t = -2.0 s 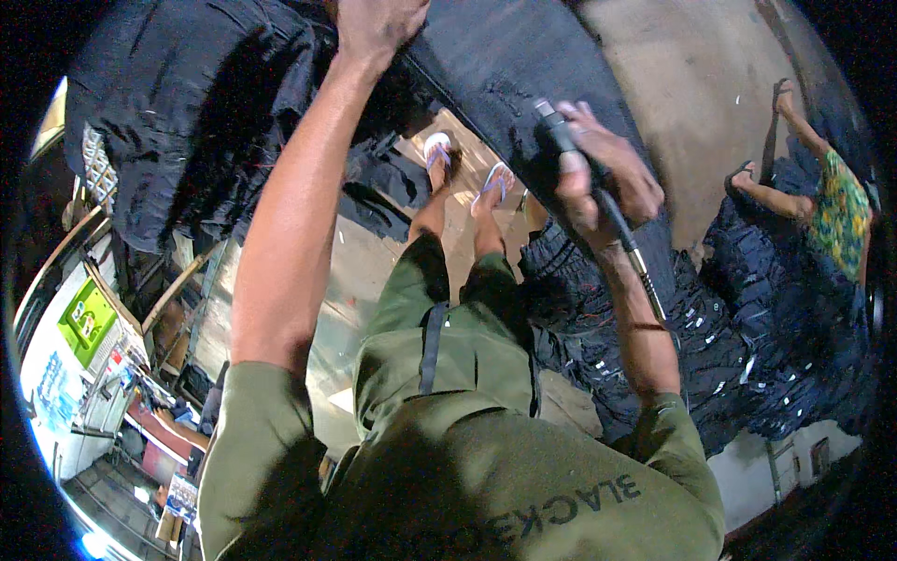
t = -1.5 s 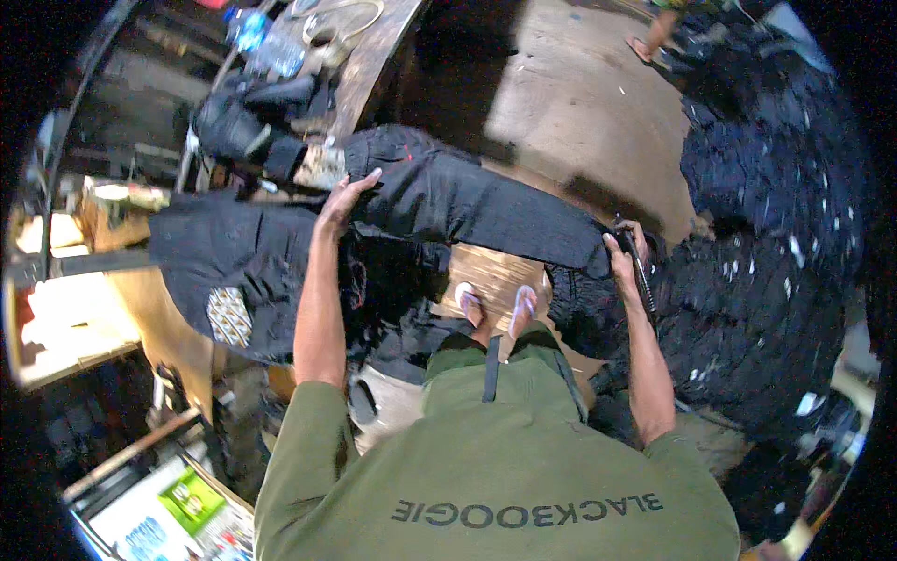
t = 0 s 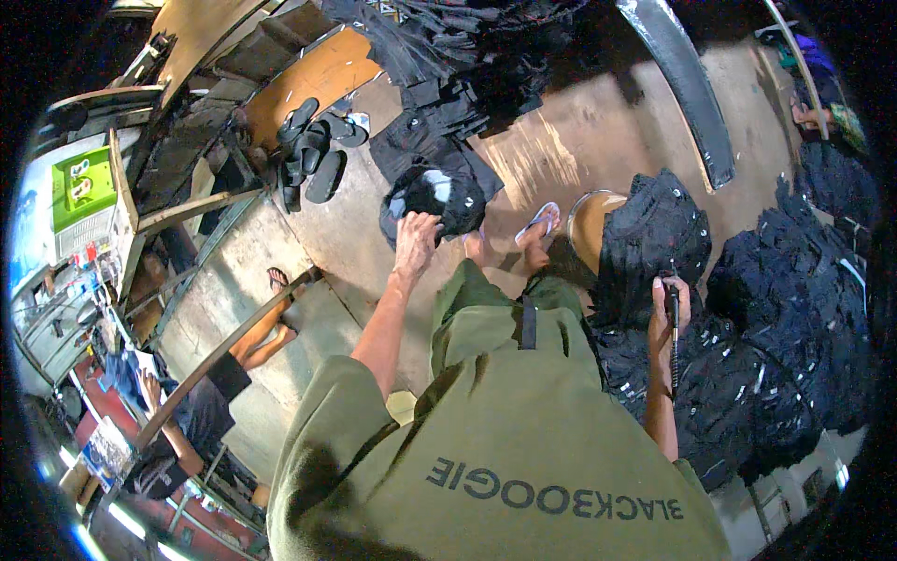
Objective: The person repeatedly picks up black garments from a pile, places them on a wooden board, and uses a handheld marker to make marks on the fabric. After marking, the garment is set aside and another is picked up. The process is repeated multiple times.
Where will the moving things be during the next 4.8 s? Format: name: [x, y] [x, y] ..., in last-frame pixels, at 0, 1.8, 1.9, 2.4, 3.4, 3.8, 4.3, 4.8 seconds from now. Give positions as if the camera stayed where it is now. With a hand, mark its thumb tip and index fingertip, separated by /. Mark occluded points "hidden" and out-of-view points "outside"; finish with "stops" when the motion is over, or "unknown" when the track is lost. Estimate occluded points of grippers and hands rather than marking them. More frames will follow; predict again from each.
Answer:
black trousers: [653, 231] [761, 246] [764, 234] [754, 172] [720, 70] [674, 91] [680, 126] [683, 118]
pen-shaped marking tool with cord: [673, 306] [710, 273] [714, 236] [714, 162] [725, 161] [727, 159] [728, 165] [726, 167]
left hand: [435, 226]/[436, 218] [722, 215]/[732, 212] [717, 166]/[731, 173] [705, 96]/[716, 100] [675, 72]/[658, 30] [693, 75]/[672, 63] [705, 120]/[697, 118] [702, 123]/[696, 127]
right hand: [660, 283]/[665, 281] [707, 252]/[722, 261] [709, 213]/[726, 222] [705, 142]/[730, 156] [713, 135]/[730, 137] [712, 137]/[720, 126] [727, 166]/[738, 163] [716, 139]/[719, 135]

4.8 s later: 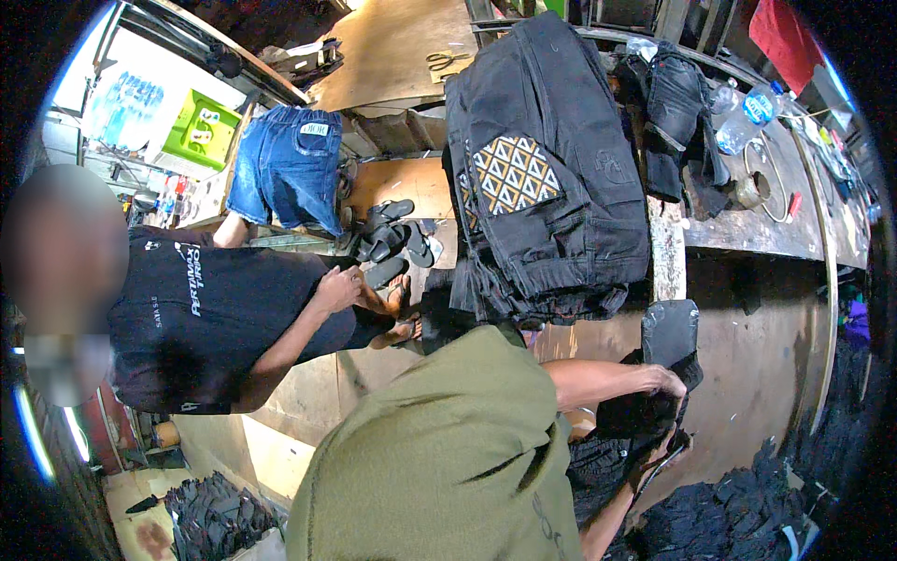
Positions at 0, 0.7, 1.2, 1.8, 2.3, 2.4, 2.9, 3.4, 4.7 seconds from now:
black trousers: [645, 414] [648, 375] [658, 403] [650, 412] [651, 409] [648, 411] [644, 414] stops
pen-shaped marking tool with cord: [664, 457] [678, 436] [665, 482] [655, 454] [656, 454] [655, 452] [657, 453] [659, 452] [653, 458]
left hand: [674, 411]/[670, 410] [665, 418]/[696, 398] [651, 405]/[664, 390] [676, 397]/[701, 372] [677, 400]/[691, 368] [674, 406]/[692, 369] stops
right hand: [669, 434]/[680, 428] [683, 410]/[691, 404] [676, 461]/[682, 457] [656, 441]/[666, 434] [657, 440]/[667, 434] [655, 439]/[666, 432] [657, 441]/[667, 434] stops

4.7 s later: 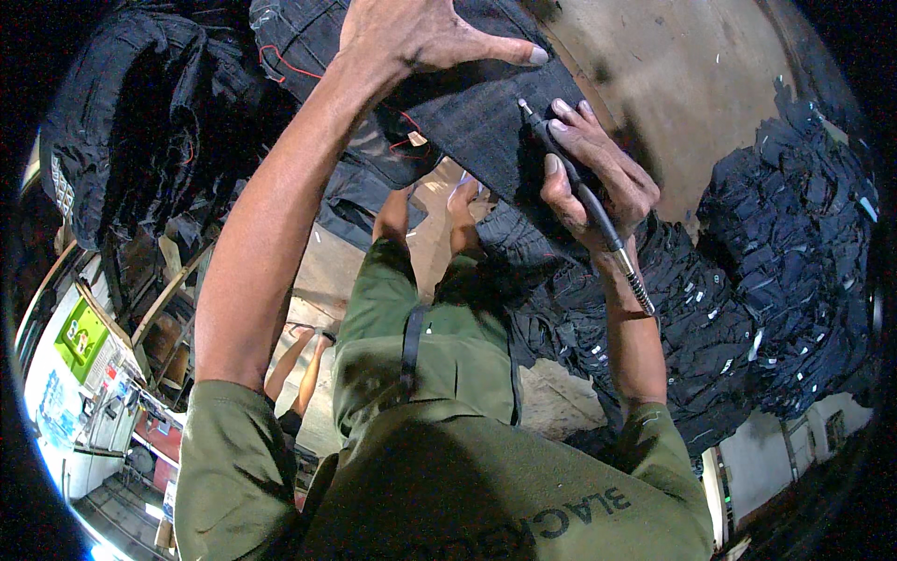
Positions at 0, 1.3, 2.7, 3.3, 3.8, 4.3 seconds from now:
black trousers: [469, 115] [477, 110] [492, 84] [435, 15] [462, 32] [456, 42]
pen-shaped marking tool with cord: [572, 173] [570, 176] [657, 284] [544, 135] [541, 124] [560, 170]
left hand: [522, 55]/outside [523, 51]/outside [336, 58]/[337, 51] outside [412, 31]/outside outside
right hand: [558, 147]/[562, 117] [557, 156]/[562, 129] [651, 236]/[669, 233] [519, 126]/[525, 92] [469, 104]/[537, 71] [526, 115]/[535, 94]

